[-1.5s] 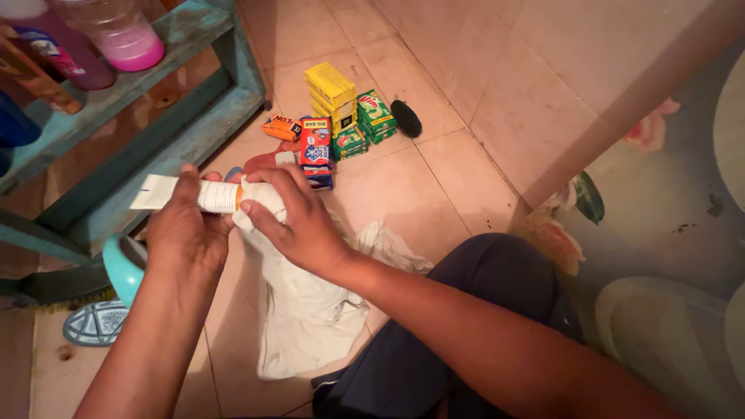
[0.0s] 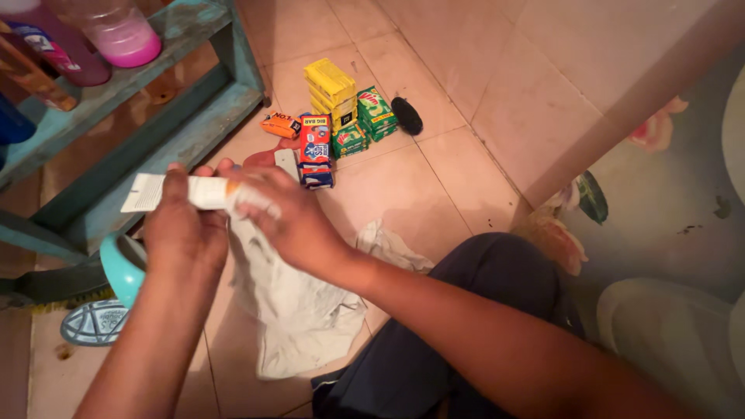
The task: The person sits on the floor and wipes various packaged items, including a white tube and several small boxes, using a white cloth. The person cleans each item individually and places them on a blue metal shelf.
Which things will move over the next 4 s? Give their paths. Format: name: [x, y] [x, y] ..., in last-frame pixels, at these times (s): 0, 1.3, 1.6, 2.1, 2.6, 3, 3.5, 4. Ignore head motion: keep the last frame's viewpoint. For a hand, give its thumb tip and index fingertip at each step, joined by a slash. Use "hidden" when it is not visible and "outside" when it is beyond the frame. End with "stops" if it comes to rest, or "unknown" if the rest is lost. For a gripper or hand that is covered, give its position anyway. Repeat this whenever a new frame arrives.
white tube with orange band: [196, 193] [203, 192] [203, 184] [240, 185] [271, 217] [251, 218] [215, 218] [208, 220]
left hand: [173, 166]/[186, 167] [183, 163]/[198, 167] [176, 154]/[192, 160] [219, 161]/[256, 161] [246, 166]/[277, 183] [211, 167]/[256, 194] [167, 170]/[224, 190] [166, 175]/[214, 182]
right hand: [245, 210]/[230, 179] [255, 209]/[233, 176] [275, 186]/[257, 168] [244, 201]/[237, 169] [270, 185]/[272, 173] [269, 211]/[247, 185] [244, 241]/[226, 222] [236, 242]/[218, 224]

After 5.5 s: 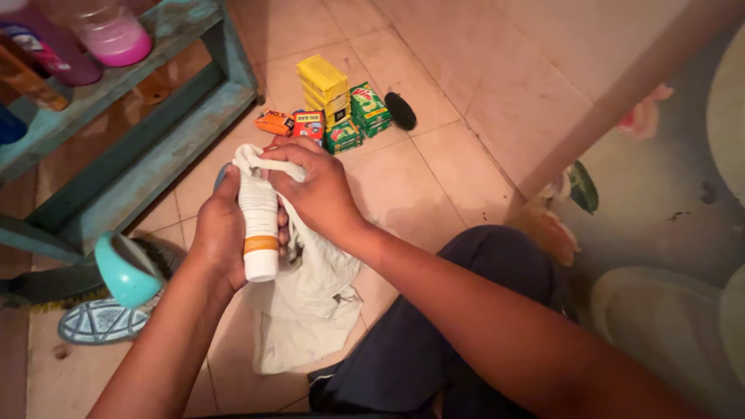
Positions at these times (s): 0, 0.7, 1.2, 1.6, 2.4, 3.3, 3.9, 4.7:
white tube with orange band: [258, 216] [251, 215] [258, 203] [207, 201] [237, 206] [199, 200] [219, 198] [213, 192]
left hand: [232, 168]/[275, 192] [217, 168]/[257, 171] [235, 167]/[263, 160] [189, 168]/[226, 167] [216, 170]/[246, 168] [204, 173]/[201, 169] [203, 171]/[238, 168] [211, 170]/[222, 169]
right hand: [272, 174]/[264, 159] [257, 187]/[254, 171] [269, 185]/[262, 166] [233, 239]/[216, 222] [250, 197]/[249, 178] [236, 233]/[223, 212] [238, 230]/[225, 208] [235, 239]/[223, 218]

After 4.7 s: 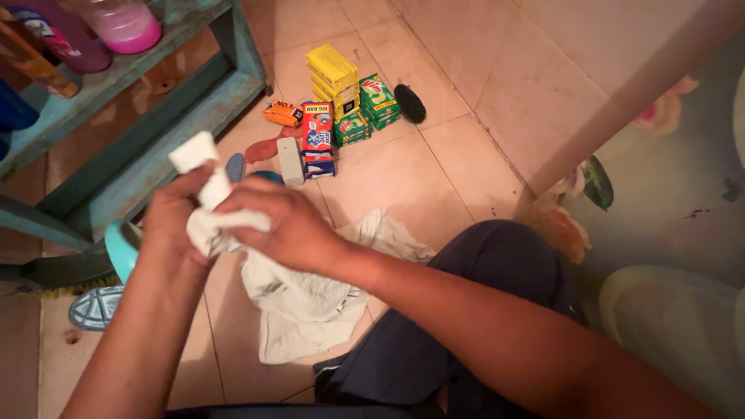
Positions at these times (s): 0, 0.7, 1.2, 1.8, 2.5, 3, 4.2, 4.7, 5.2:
white tube with orange band: [211, 185] [237, 209] [211, 192] [217, 192] [148, 180] [220, 168] [247, 161] [243, 155] [255, 126]
white cloth: [303, 290] [307, 281] [306, 287] [307, 285] [305, 281] [327, 243] stops
left hand: [209, 162]/[221, 161] [217, 160]/[251, 161] [186, 162]/[224, 157] [202, 163]/[231, 159] [108, 146]/[150, 155] [205, 144]/[203, 125] [225, 147]/[232, 151] [251, 152]/[233, 151] [260, 149]/[242, 130]
right hand: [234, 234]/[221, 212] [247, 208]/[235, 185] [234, 231]/[223, 213] [236, 212]/[232, 192] [249, 218]/[247, 202] [249, 192]/[249, 184] [268, 174]/[245, 170] [251, 200]/[258, 187] [264, 160]/[259, 136]

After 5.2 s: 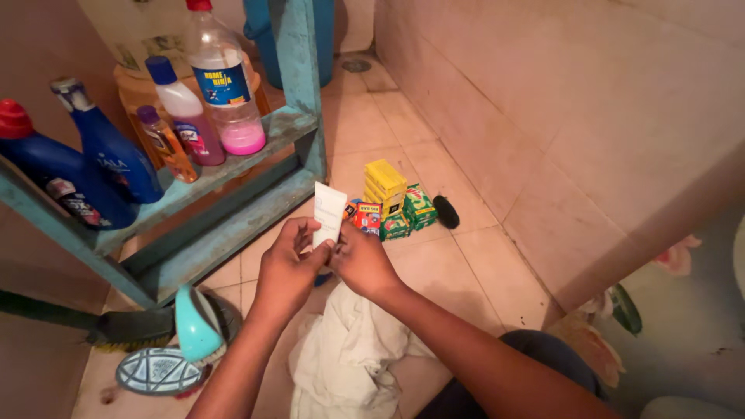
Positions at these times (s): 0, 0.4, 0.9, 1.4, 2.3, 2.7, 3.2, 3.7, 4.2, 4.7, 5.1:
white tube with orange band: [327, 223] [314, 168] [303, 100] [271, 82] [264, 90] stops
white cloth: [349, 355] [349, 355] [349, 355] [349, 355] [349, 355] [349, 355] [349, 355] [349, 355] [348, 353] [343, 350] [336, 340]
left hand: [329, 243]/[317, 226] [318, 200]/[306, 171] [310, 159]/[298, 136] [302, 137]/[284, 124] [292, 162]/[271, 145] [291, 202]/[267, 182] [319, 260]/[302, 229] [332, 283]/[326, 250] [336, 311]/[323, 282] [343, 306]/[334, 288] [318, 272]/[312, 274]
right hand: [327, 250]/[326, 231] [311, 193]/[319, 179] [298, 124]/[308, 103] [268, 104]/[278, 87] [277, 129]/[292, 111] [287, 179]/[300, 165] [318, 244]/[321, 230] [343, 263]/[350, 248] [355, 301]/[374, 277] [347, 294]/[339, 283] [338, 295]/[332, 294]

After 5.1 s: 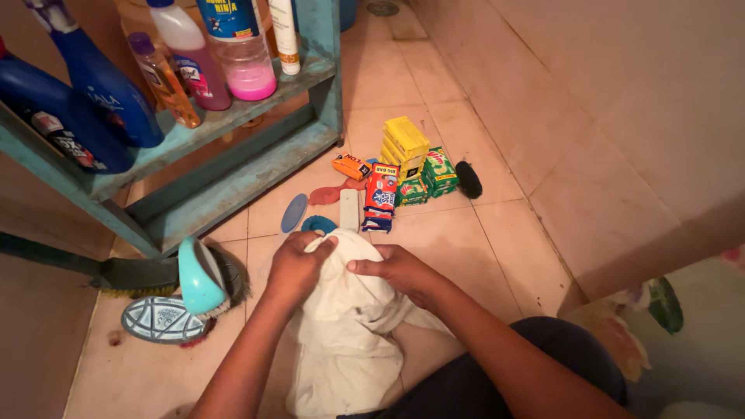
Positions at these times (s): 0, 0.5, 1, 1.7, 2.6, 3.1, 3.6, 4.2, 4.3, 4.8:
white cloth: [347, 317] [354, 315] [348, 325] [350, 330] [344, 341] [345, 329] [349, 325] [358, 306] [360, 300] [371, 301]
left hand: [332, 240]/[325, 241] [361, 283]/[363, 266] [343, 278]/[342, 268] [327, 250]/[341, 259] [319, 258]/[333, 272] [344, 271]/[348, 269] [349, 272]/[351, 265] [358, 244]/[357, 242] [365, 229]/[358, 225] [370, 192]/[361, 197]
right hand: [351, 267]/[345, 264] [355, 249]/[347, 241] [342, 278]/[336, 248] [345, 287]/[346, 255] [329, 313]/[325, 278] [348, 284]/[350, 246] [355, 272]/[359, 235] [391, 243]/[401, 215] [389, 240]/[405, 213] [391, 223]/[396, 194]

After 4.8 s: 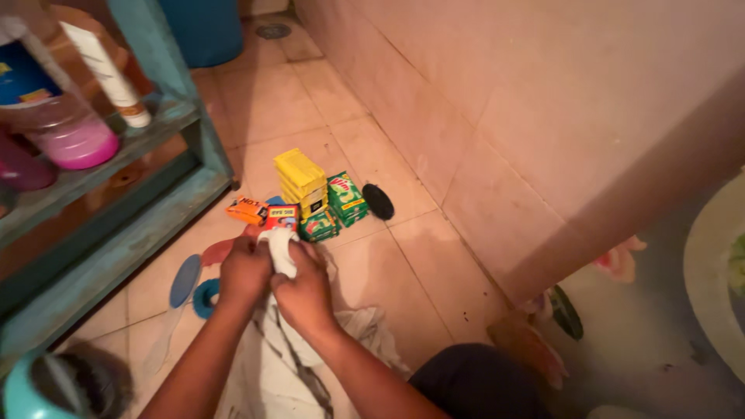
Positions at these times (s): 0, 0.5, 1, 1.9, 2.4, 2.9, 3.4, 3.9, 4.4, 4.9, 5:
white cloth: [291, 355] [297, 342] [276, 339] outside outside outside outside outside outside outside outside
red and blue Big Bar soap pack: [281, 221] [282, 230] [247, 221] [173, 343] [140, 357] [183, 361] [194, 366] [189, 363] [202, 368] [170, 342] [171, 340]
left hand: [264, 239]/[258, 245] [288, 248]/[261, 245] [248, 242]/[249, 240] [129, 328]/[183, 314] [109, 335]/[154, 321] [151, 343]/[189, 322] [169, 335]/[208, 328] [165, 338]/[204, 322] [180, 336]/[220, 343] [138, 337]/[180, 327] [141, 338]/[181, 328]
right hand: [281, 276]/[281, 243] [297, 257]/[294, 253] [287, 253]/[286, 240] [179, 357]/[183, 325] [164, 418]/[151, 409] [186, 374]/[170, 359] [201, 344]/[191, 324] [192, 382]/[167, 362] [216, 340]/[205, 318] outside/[136, 416] outside/[137, 409]

